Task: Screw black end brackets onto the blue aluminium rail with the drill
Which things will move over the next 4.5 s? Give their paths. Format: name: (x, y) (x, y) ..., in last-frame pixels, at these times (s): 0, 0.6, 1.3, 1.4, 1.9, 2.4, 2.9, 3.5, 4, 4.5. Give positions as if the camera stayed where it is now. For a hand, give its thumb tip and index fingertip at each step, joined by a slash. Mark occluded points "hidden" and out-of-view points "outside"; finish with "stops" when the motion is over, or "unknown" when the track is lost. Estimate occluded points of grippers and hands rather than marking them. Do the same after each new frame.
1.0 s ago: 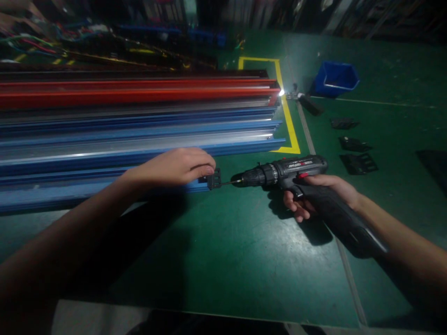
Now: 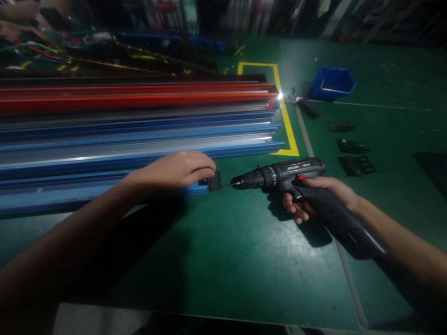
black cordless drill: (298, 178) (297, 177) (297, 177) (297, 177) (298, 178) (299, 179) (302, 181) (304, 184) stops
right hand: (304, 180)/(288, 200) (304, 180)/(289, 200) (304, 179)/(290, 198) (305, 179)/(290, 199) (303, 179)/(288, 200) (308, 188)/(290, 201) (309, 197)/(292, 204) (307, 198)/(293, 206) stops

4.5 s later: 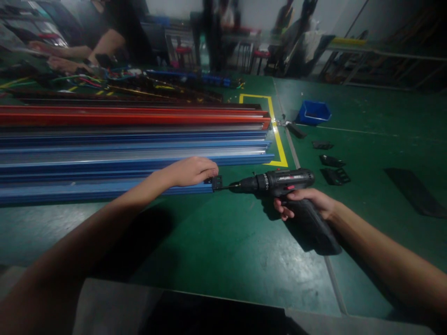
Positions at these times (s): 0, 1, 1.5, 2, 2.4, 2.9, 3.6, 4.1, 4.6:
right hand: (289, 197)/(279, 203) (291, 200)/(281, 207) (289, 200)/(282, 207) (289, 200)/(282, 207) (289, 199)/(280, 206) (290, 197)/(278, 204) (290, 191)/(277, 201) (288, 187)/(276, 199) (289, 185)/(276, 198)

